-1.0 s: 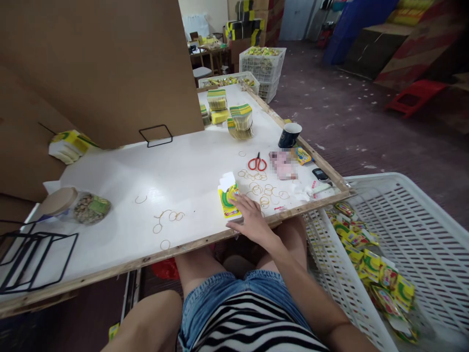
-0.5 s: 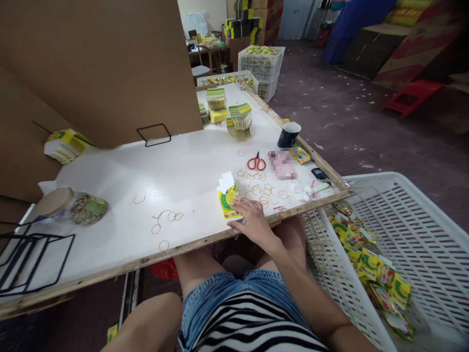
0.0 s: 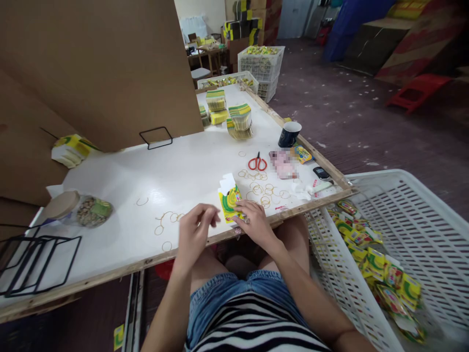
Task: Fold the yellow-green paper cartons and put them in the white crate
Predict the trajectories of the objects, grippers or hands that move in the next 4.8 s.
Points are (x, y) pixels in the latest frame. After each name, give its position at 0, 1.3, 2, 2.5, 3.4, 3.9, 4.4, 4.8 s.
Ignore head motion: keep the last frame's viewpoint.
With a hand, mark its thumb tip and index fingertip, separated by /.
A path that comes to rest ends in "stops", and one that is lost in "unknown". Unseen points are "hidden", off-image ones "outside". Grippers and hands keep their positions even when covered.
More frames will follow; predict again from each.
yellow-green paper carton: (231, 202) (231, 214) (230, 219) (236, 231) (240, 240) (234, 238) (230, 242) (231, 243)
left hand: (213, 211)/(217, 213) (224, 219)/(220, 221) (225, 217)/(228, 215) (234, 235)/(229, 213) (238, 240)/(230, 216) (231, 237)/(225, 216) stops
right hand: (233, 216)/(231, 211) (244, 216)/(243, 214) (237, 227)/(239, 229) (244, 227)/(241, 210) (250, 221)/(246, 213) (280, 181)/(291, 159) (249, 198)/(240, 196) (234, 230)/(225, 221)

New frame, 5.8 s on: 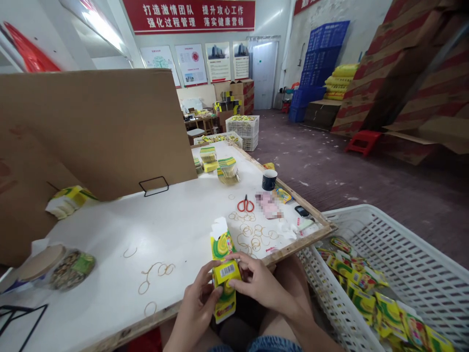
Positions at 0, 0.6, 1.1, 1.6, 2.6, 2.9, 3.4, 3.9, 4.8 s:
yellow-green paper carton: (226, 288) (225, 280) (230, 280) (238, 276) hidden hidden hidden hidden hidden
yellow-green paper carton: (222, 242) (222, 242) (222, 242) (222, 242) (226, 248) (237, 268) (235, 281) (235, 278) (238, 281)
left hand: (223, 285)/(220, 264) (224, 280)/(222, 259) (228, 276)/(223, 255) (234, 271)/(227, 251) (221, 262)/(218, 273) (234, 280)/(237, 280) (229, 271)/(235, 268) (230, 277)/(224, 252) (233, 278)/(233, 261)
right hand: (229, 285)/(223, 262) (231, 273)/(228, 258) (231, 269)/(231, 251) (241, 256)/(238, 250) (246, 256)/(245, 246) (236, 265)/(238, 253) (242, 268)/(245, 256) (243, 271)/(243, 252) (246, 269)/(239, 262)

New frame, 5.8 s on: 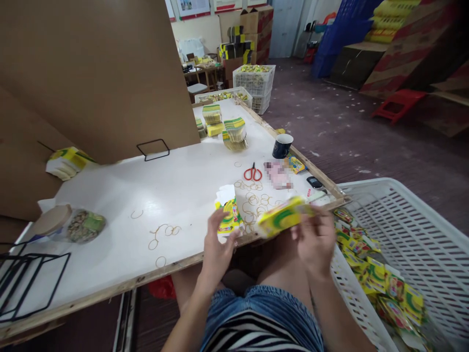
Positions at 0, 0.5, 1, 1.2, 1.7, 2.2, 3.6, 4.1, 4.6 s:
yellow-green paper carton: (229, 214) (227, 215) (244, 231) (246, 229) (245, 233) (241, 245) (247, 254) (257, 256) hidden
left hand: (234, 229)/(225, 215) (221, 228)/(216, 222) (237, 247)/(233, 253) (237, 250)/(235, 256) (245, 261)/(249, 237) (239, 244)/(242, 242) (247, 254)/(245, 230) (254, 251)/(250, 229) (221, 233)/(219, 224)
right hand: (304, 218)/(304, 212) (287, 217)/(287, 214) (252, 231)/(249, 217) (248, 232)/(249, 213) (245, 241)/(250, 230) (248, 236)/(248, 237) (251, 244)/(249, 233) (266, 238)/(262, 233) (281, 228)/(283, 223)

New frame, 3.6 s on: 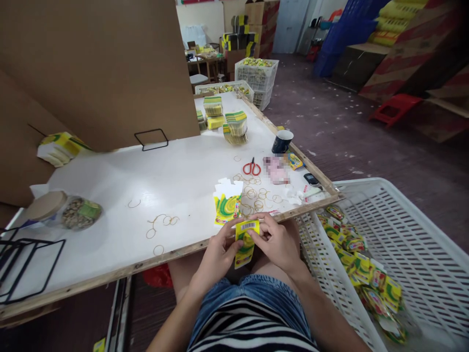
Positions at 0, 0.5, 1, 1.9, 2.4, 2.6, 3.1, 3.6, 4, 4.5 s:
yellow-green paper carton: (245, 242) (255, 243) hidden hidden hidden hidden hidden hidden hidden hidden
yellow-green paper carton: (229, 204) (229, 204) (228, 206) (237, 238) (243, 247) (247, 254) (244, 239) (248, 244) (348, 199) hidden
yellow-green paper carton: hidden hidden hidden (224, 204) (224, 204) (224, 204) (224, 204) (224, 204) (226, 206) (239, 220)
left hand: (245, 242)/(244, 220) (253, 239)/(249, 219) (220, 223)/(217, 214) (237, 230)/(241, 228) (244, 249)/(242, 228) (247, 252)/(242, 230) (243, 242)/(243, 223) (249, 243)/(247, 219) (218, 217)/(216, 218) (234, 246)/(230, 255)
right hand: (250, 233)/(248, 223) (264, 227)/(261, 223) (279, 218)/(280, 214) (249, 230)/(250, 223) (252, 233)/(249, 228) (254, 233)/(252, 241) (251, 234)/(247, 221) (251, 230)/(249, 222) (318, 213)/(310, 212) (245, 232)/(245, 213)

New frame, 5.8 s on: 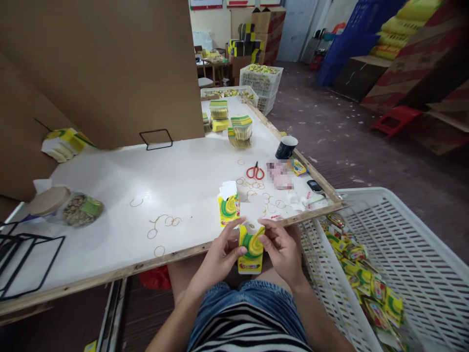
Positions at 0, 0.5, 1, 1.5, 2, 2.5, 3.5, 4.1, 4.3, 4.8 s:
yellow-green paper carton: (251, 247) (254, 254) (249, 245) (254, 248) (375, 235) hidden hidden hidden hidden hidden
yellow-green paper carton: (229, 205) (229, 205) (229, 205) (229, 205) (230, 209) (251, 228) (252, 239) (255, 250) (252, 245) (251, 245)
left hand: (248, 249)/(245, 224) (250, 253)/(248, 226) (247, 245)/(245, 223) (255, 248)/(252, 227) (225, 221)/(217, 210) (245, 244)/(249, 235) (248, 241)/(240, 221) (252, 246)/(250, 229) (252, 243)/(248, 228) (250, 241)/(248, 224)
right hand: (262, 236)/(259, 226) (266, 234)/(259, 227) (253, 237)/(255, 224) (258, 232)/(254, 228) (305, 222)/(298, 221) (253, 229)/(258, 213) (260, 236)/(258, 222) (269, 232)/(261, 229) (260, 237)/(256, 226) (253, 240)/(254, 226)

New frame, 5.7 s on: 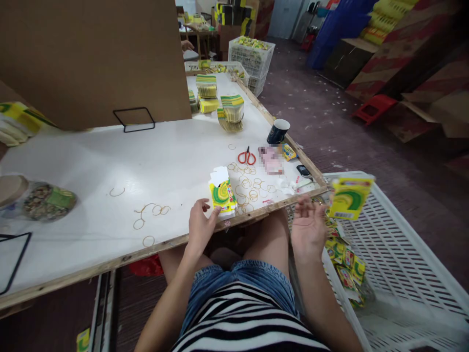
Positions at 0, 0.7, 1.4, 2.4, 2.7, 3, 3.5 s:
yellow-green paper carton: (221, 194) (231, 218) (225, 232) (232, 241) (229, 238) (233, 235) (242, 239)
left hand: (219, 207)/(212, 203) (233, 238)/(227, 247) (225, 229)/(231, 223) (231, 241)/(221, 209) (231, 235)/(229, 214) (233, 234)/(232, 211) (240, 231)/(238, 211)
right hand: (316, 204)/(309, 202) (236, 220)/(238, 201) (237, 224)/(241, 219) (243, 220)/(244, 204) (243, 223)/(236, 218) (237, 223)/(237, 212) (250, 220)/(250, 210)

